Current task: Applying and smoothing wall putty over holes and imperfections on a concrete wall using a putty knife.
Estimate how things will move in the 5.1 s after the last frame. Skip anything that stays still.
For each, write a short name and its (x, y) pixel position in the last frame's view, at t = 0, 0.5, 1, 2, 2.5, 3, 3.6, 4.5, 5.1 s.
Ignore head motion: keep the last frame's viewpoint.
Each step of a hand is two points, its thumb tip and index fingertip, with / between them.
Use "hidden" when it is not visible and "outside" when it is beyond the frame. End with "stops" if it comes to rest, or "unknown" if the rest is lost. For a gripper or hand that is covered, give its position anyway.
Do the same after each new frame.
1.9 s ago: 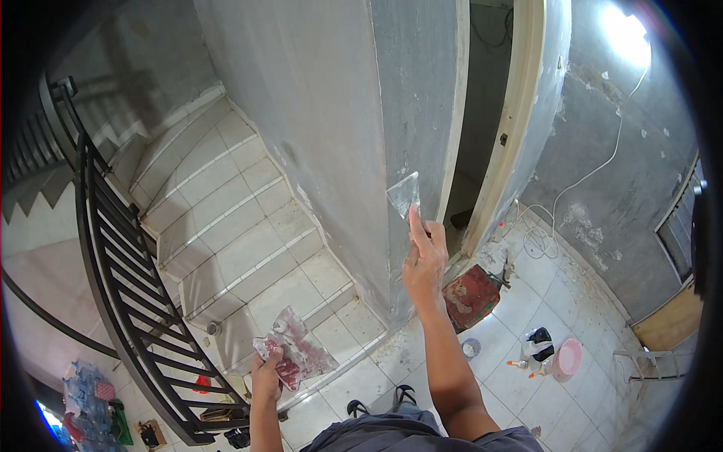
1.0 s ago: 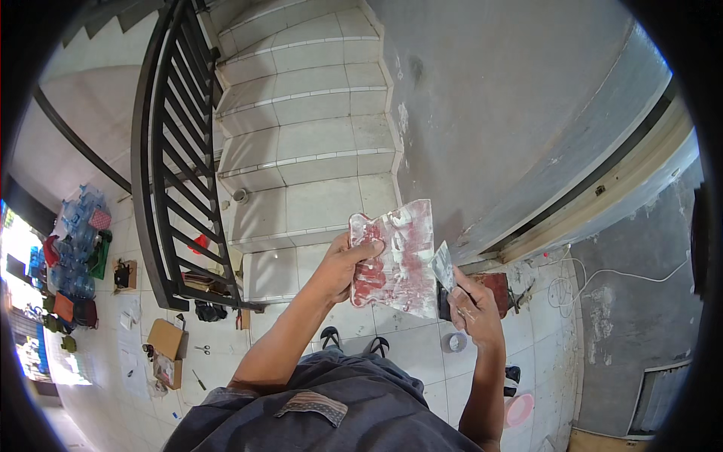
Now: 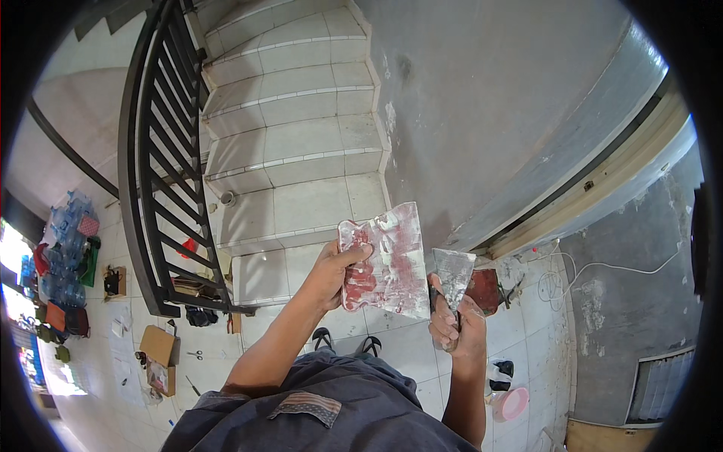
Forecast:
metal putty knife with wooden handle: (453, 285) (429, 274) (430, 278) (409, 295) (408, 286) (503, 247) (521, 180) (521, 180) (512, 176)
wide red plastic scraper: (384, 262) (382, 262) (377, 264) (372, 251) (377, 268) (338, 264) (318, 260) (326, 258) (330, 259)
left hand: (369, 248)/(371, 245) (370, 247)/(372, 246) (362, 250)/(364, 248) (360, 253)/(362, 257) (365, 276)/(361, 284) (319, 261)/(319, 258) (297, 253)/(294, 246) (304, 253)/(302, 246) (308, 249)/(306, 243)
right hand: (462, 295)/(434, 279) (436, 290)/(434, 268) (437, 293)/(441, 271) (418, 321)/(429, 290) (419, 311)/(433, 277) (493, 264)/(511, 244) (493, 201)/(525, 180) (502, 219)/(524, 184) (489, 203)/(517, 179)

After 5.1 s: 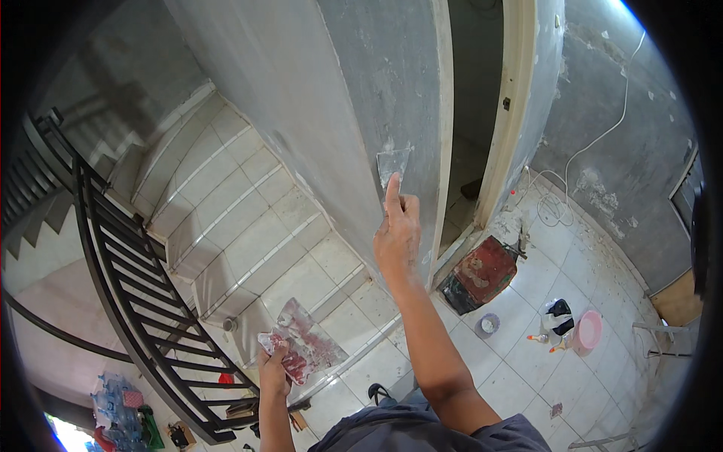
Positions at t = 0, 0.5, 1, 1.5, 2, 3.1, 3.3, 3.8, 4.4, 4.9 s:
metal putty knife with wooden handle: (391, 176) (404, 139) (423, 321) (482, 370) (506, 356) (498, 321) (495, 321) (485, 326) (489, 323) (497, 316)
wide red plastic scraper: (302, 342) (297, 339) (324, 343) (395, 364) (446, 351) (454, 336) stops
left hand: (285, 342)/(282, 338) (280, 338)/(277, 334) (309, 341)/(309, 340) (384, 362)/(383, 358) (443, 347)/(441, 347) (481, 321)/(475, 321) (478, 319)/(475, 321) (476, 322)/(473, 322) (478, 318)/(474, 318) (481, 313)/(478, 312)
right hand: (392, 213)/(394, 176) (420, 184)/(411, 148) (435, 341)/(433, 320) (484, 379)/(478, 375) (506, 367)/(506, 363) (506, 329)/(504, 325) (503, 329)/(500, 326) (498, 328)/(492, 326) (502, 332)/(497, 325) (503, 329)/(502, 322)

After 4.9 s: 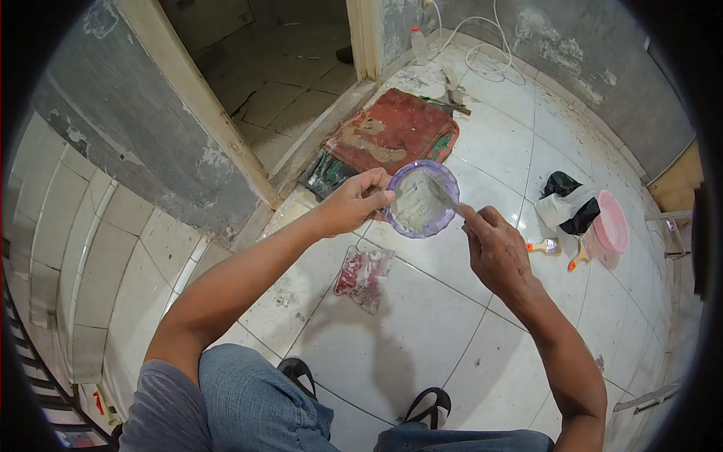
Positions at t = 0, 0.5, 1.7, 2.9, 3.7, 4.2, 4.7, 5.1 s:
metal putty knife with wooden handle: (445, 197) (455, 181) (434, 208) (266, 78) (108, 56) hidden hidden hidden
small purple bowl of putty: (421, 199) (427, 176) (441, 164) (309, 259) (223, 241) (244, 244) (250, 244) (219, 249)
left hand: (395, 196)/(387, 197) (391, 176)/(387, 180) (404, 186)/(394, 191) (297, 259)/(297, 262) (238, 231)/(240, 235) (259, 246)/(262, 249) (260, 249)/(263, 251) (235, 253)/(239, 253)
right hand: (475, 231)/(465, 212) (475, 220)/(473, 199) (442, 232)/(424, 246) (291, 109)/(277, 98) (102, 87)/(124, 69) unknown

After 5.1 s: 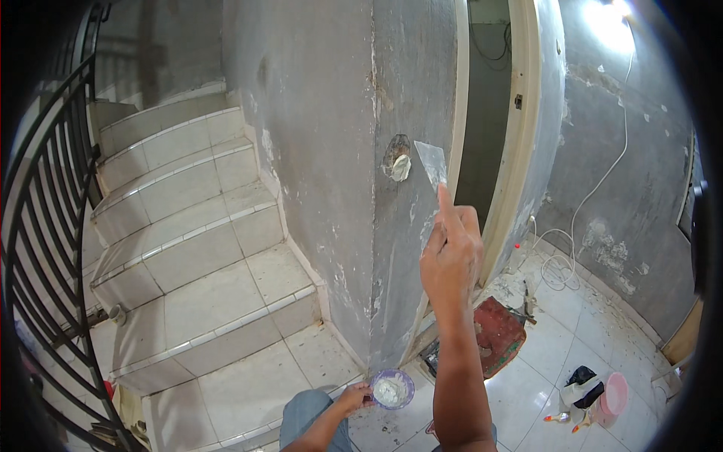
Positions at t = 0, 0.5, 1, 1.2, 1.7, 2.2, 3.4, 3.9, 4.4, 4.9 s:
metal putty knife with wooden handle: (434, 169) (407, 222) (426, 181) (404, 218) (405, 222) (424, 343) (406, 372) (405, 370) (402, 374) (402, 379)
small purple bowl of putty: (391, 390) (383, 387) (379, 383) (382, 382) (379, 382) (377, 356) (394, 375) (397, 376) (386, 384) (389, 386)
left hand: (374, 388)/(376, 389) (365, 385)/(365, 387) (360, 381)/(360, 386) (362, 381)/(362, 385) (359, 381)/(360, 384) (346, 359)/(347, 357) (365, 359)/(377, 351) (371, 362)/(382, 354) (365, 363)/(378, 359) (367, 364)/(380, 362)
right hand: (443, 227)/(446, 189) (415, 276)/(413, 241) (432, 235)/(429, 198) (412, 273)/(410, 232) (414, 276)/(413, 238) (443, 363)/(431, 348) (423, 388)/(414, 377) (423, 390)/(416, 380) (424, 392)/(414, 383) (422, 399)/(412, 390)

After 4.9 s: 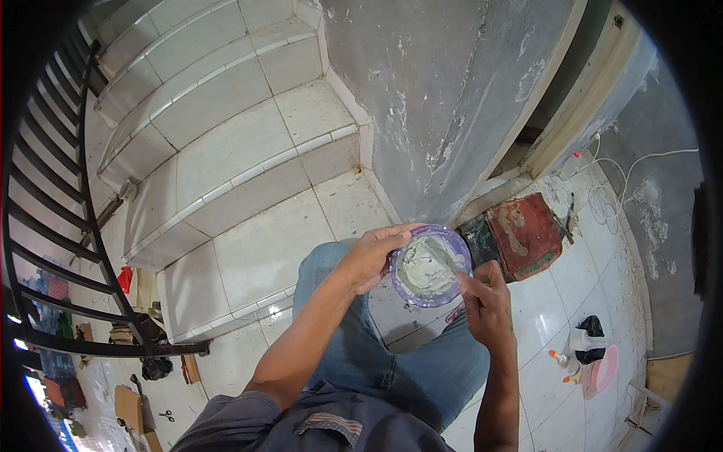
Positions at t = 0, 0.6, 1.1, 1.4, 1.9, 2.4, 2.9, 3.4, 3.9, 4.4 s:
metal putty knife with wooden handle: (447, 261) (431, 277) (437, 278) (454, 270) (435, 291) (426, 284) (486, 207) (540, 27) (476, 9) (538, 13)
small purple bowl of putty: (430, 266) (424, 260) (425, 260) (431, 252) (437, 258) (440, 257) (407, 246) (390, 242) (382, 241) (379, 237)
left hand: (411, 233)/(425, 232) (407, 227)/(421, 227) (410, 228)/(424, 227) (412, 231)/(424, 227) (409, 251)/(418, 237) (412, 258)/(418, 243) (373, 236)/(380, 221) (356, 234)/(364, 220) (346, 233)/(354, 220) (345, 231)/(353, 219)
right hand: (465, 292)/(456, 278) (459, 293)/(451, 281) (467, 300)/(457, 290) (469, 298)/(468, 284) (443, 312)/(433, 307) (435, 308)/(420, 300) (500, 247)/(479, 226) (532, 75)/(542, 48) (461, 66)/(487, 28) (543, 83)/(558, 36)

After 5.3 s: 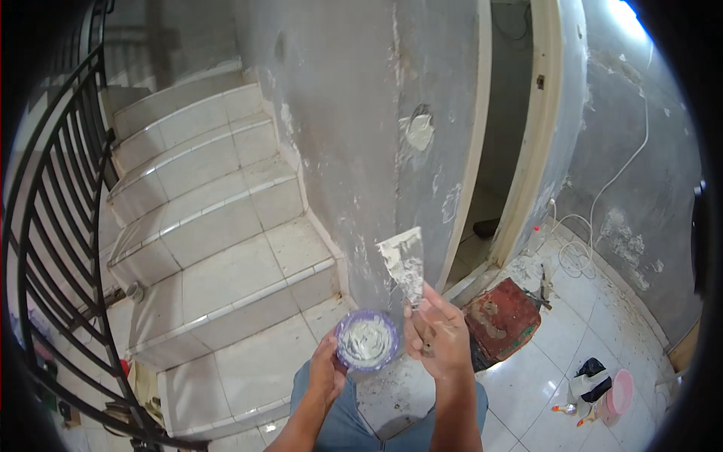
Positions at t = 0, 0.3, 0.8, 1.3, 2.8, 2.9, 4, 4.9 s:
metal putty knife with wooden handle: (407, 271) (410, 321) (397, 339) (383, 342) (386, 381) (389, 370) (388, 385) (418, 327)
small purple bowl of putty: (366, 340) (361, 333) (382, 342) (383, 346) (377, 359) (379, 360) (389, 360) (373, 347)
left hand: (334, 338)/(343, 326) (321, 332)/(333, 317) (347, 336)/(359, 326) (349, 337)/(362, 330) (356, 339)/(366, 336) (358, 339)/(368, 336) (359, 361)/(363, 357) (345, 349)/(348, 346)
right hand: (421, 309)/(423, 275) (432, 343)/(415, 332) (412, 363)/(408, 348) (401, 367)/(397, 357) (411, 386)/(402, 380) (416, 380)/(407, 372) (397, 402)/(387, 407) (435, 349)/(417, 346)

